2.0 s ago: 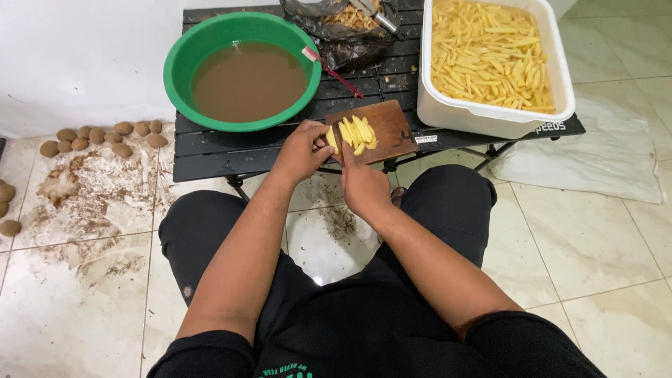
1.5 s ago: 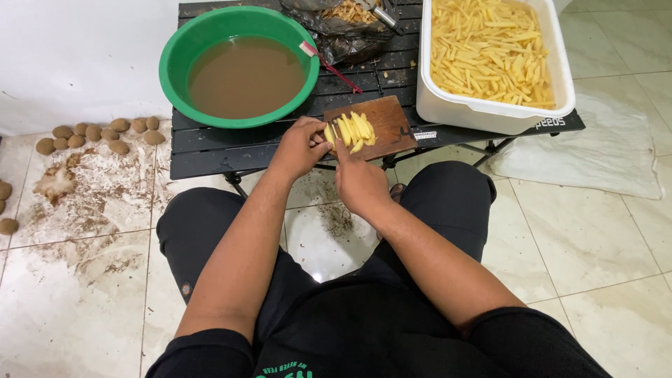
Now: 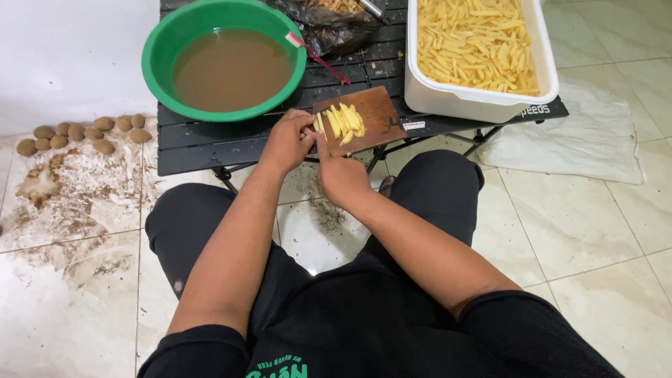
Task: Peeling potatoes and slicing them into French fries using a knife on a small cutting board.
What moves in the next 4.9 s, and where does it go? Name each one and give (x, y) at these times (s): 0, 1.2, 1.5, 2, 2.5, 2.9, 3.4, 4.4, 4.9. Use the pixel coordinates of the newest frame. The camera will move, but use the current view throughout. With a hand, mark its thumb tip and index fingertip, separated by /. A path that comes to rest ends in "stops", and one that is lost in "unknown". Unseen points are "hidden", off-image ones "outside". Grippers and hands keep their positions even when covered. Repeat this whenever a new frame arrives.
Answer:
right hand: (327, 169)/(323, 135) (330, 153)/(327, 181) (333, 152)/(330, 176) (333, 155)/(333, 182) (334, 150)/(330, 174) (337, 149)/(330, 174) (336, 152)/(331, 178) (333, 148)/(331, 171) (334, 155)/(331, 181)

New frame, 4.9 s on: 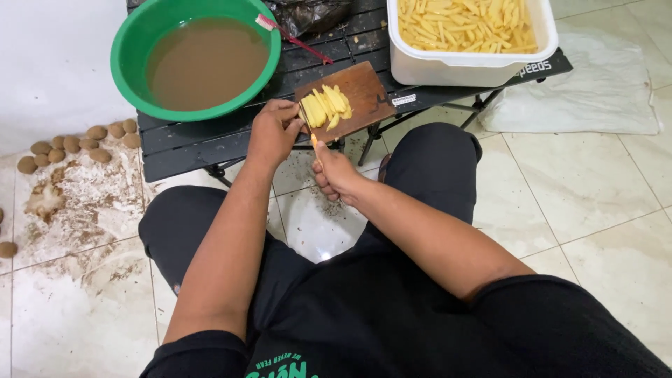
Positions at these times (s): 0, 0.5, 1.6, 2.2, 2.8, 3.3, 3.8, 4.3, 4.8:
knife with orange handle: (311, 129) (326, 142) (379, 92) (374, 94) (377, 94) (409, 57) (414, 22) (454, 24) (516, 15)
small wooden cutting board: (345, 101) (345, 101) (345, 101) (345, 101) (338, 113) (333, 36) outside (444, 1) (427, 14)
bunch of sliced potato strips: (326, 107) (325, 105) (329, 107) (329, 107) (329, 120) (323, 43) outside outside hidden
left hand: (301, 120)/(299, 105) (302, 119)/(299, 103) (308, 119)/(296, 124) (311, 147)/(292, 110) (304, 163)/(287, 159) (296, 97)/(273, 107) (364, 31)/(334, 20) (393, 48)/(364, 39) (377, 62)/(348, 46)
right hand: (319, 140)/(319, 168) (338, 143)/(338, 172) (389, 104)/(375, 128) (387, 104)/(372, 124) (384, 112)/(381, 123) (427, 91)/(423, 66) (441, 56)/(429, 25) (482, 51)/(470, 27) (532, 36)/(523, 20)

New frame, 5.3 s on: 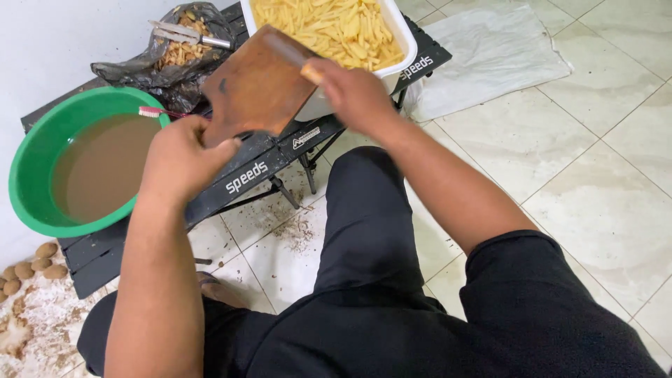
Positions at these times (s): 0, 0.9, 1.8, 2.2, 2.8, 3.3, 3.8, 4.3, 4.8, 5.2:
knife with orange handle: (299, 63) (312, 42) (347, 23) (365, 3) (338, 31) (385, 15) (365, 50) (367, 40) (386, 31) (371, 28)
small wooden cutting board: (260, 84) (244, 158) (248, 145) stops
left hand: (232, 143)/(198, 152) (226, 213)/(206, 229) (210, 195)/(206, 174) (203, 202)/(209, 180) (218, 198)/(210, 181) (206, 197)/(189, 175) (215, 197)/(199, 177) (206, 203)/(198, 180) (210, 200)/(196, 177) (211, 200)/(200, 178)
right hand: (321, 77)/(308, 64) (323, 51)/(331, 62) (362, 18)/(356, 19) outside/(380, 8) (355, 27)/(351, 36) (406, 18)/(403, 32) (376, 53)/(374, 63) (383, 37)/(379, 43) (407, 41)/(399, 46) (388, 31)/(384, 36)

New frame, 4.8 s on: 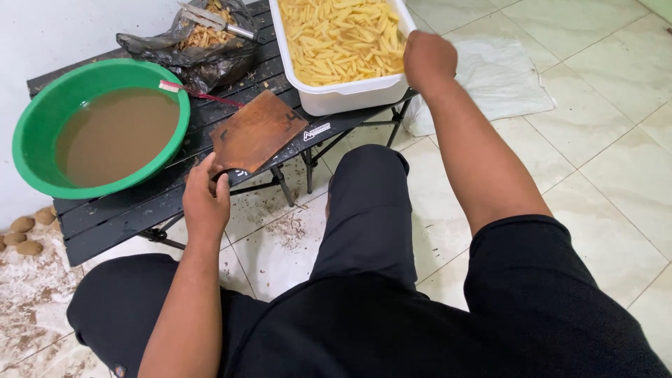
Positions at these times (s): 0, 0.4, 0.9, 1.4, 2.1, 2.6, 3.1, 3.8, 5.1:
knife with orange handle: (403, 42) (392, 36) (397, 22) (373, 34) (334, 53) (330, 60) (242, 140) (233, 145) hidden
left hand: (223, 178)/(212, 154) (223, 178)/(216, 156) (229, 179)/(217, 156) (212, 177)/(213, 154) (208, 177)/(217, 158) (203, 183)/(214, 162) (219, 180)/(216, 165) (225, 183)/(220, 165) outside
right hand: (422, 53)/(413, 57) (408, 40)/(403, 45) (413, 18)/(407, 30) (391, 9)/(394, 15) (358, 49)/(359, 58) (354, 49)/(355, 63) (280, 130)/(275, 125) (264, 138)/(256, 132) outside

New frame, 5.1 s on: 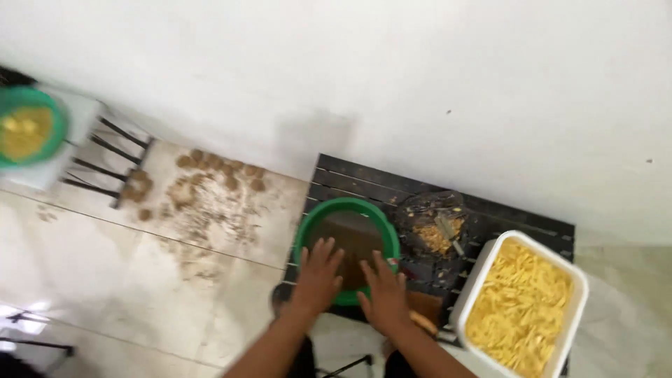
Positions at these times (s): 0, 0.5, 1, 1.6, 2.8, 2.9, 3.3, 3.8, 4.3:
unpeeled brown potato: (231, 183) (231, 183) (231, 183) (231, 183) (238, 204) (238, 200) (242, 203) (246, 209) hidden
handful of unpeeled brown potatoes: (255, 175) (255, 175) (255, 175) (255, 175) (256, 194) (256, 193) (257, 183) (258, 200) (255, 199)
left hand: (339, 280)/(341, 251) (300, 267)/(299, 237) (319, 269)/(317, 238) (196, 238)/(206, 214) (236, 215)/(242, 203) (235, 202)/(240, 198) (244, 209)/(241, 199) (248, 212)/(244, 207) (247, 220)/(245, 214)
right hand: (357, 292)/(363, 262) (348, 277)/(352, 241) (353, 262)/(354, 231) (228, 228)/(242, 201) (251, 208)/(252, 190) (252, 203)/(251, 188) (254, 187)/(252, 177) (254, 208)/(255, 195) (256, 199)/(259, 188)

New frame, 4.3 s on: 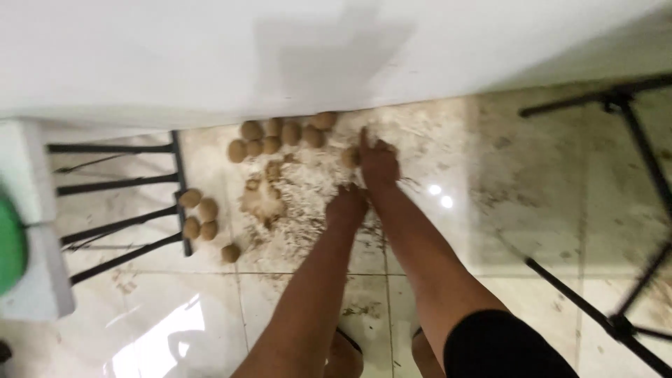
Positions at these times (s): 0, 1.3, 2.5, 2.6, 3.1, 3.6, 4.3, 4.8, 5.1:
handful of unpeeled brown potatoes: (362, 153) outside hidden hidden hidden hidden hidden hidden hidden
left hand: (361, 201)/(350, 187) outside unknown
right hand: (366, 155)/(365, 129) outside unknown

